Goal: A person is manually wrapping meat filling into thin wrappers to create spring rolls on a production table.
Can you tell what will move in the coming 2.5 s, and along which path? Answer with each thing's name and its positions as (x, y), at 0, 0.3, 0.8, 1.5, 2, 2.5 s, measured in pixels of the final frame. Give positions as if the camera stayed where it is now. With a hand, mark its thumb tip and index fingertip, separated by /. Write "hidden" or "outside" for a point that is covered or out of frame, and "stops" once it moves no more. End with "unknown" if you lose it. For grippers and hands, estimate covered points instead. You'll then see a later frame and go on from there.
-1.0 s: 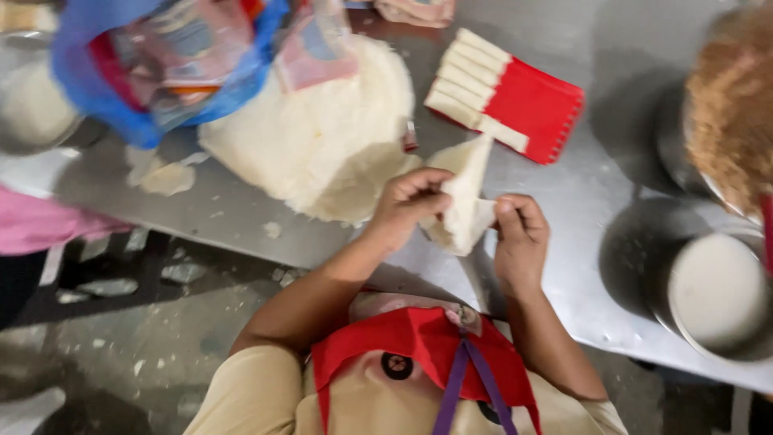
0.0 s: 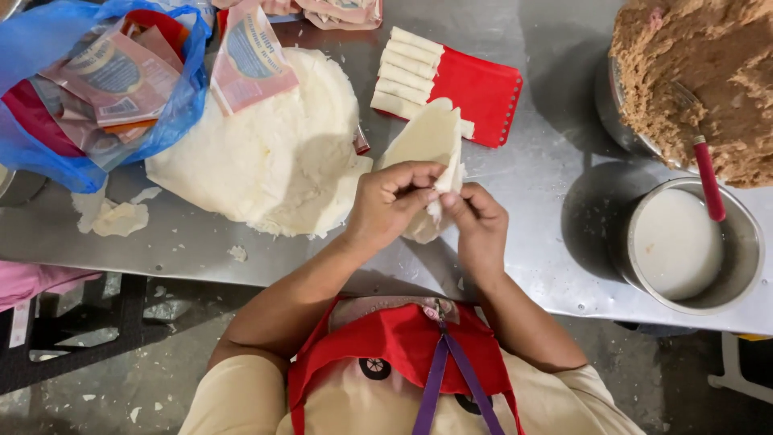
single thin round wrapper: (425, 181) (461, 187) (458, 200) (592, 193) (460, 188) (469, 184)
small stack of round wrappers: (429, 155) (422, 174) (434, 187) (301, 155) (292, 164) (292, 164)
left hand: (437, 189)/(442, 169) (400, 179)/(402, 153) (428, 183)/(427, 174) (319, 161)/(260, 129) (411, 198)/(415, 180) (430, 210)/(431, 182)
right hand: (444, 194)/(446, 193) (490, 173)/(482, 180) (483, 177)/(468, 180) (581, 190)/(579, 193) (433, 229)/(434, 211) (424, 219)/(435, 208)

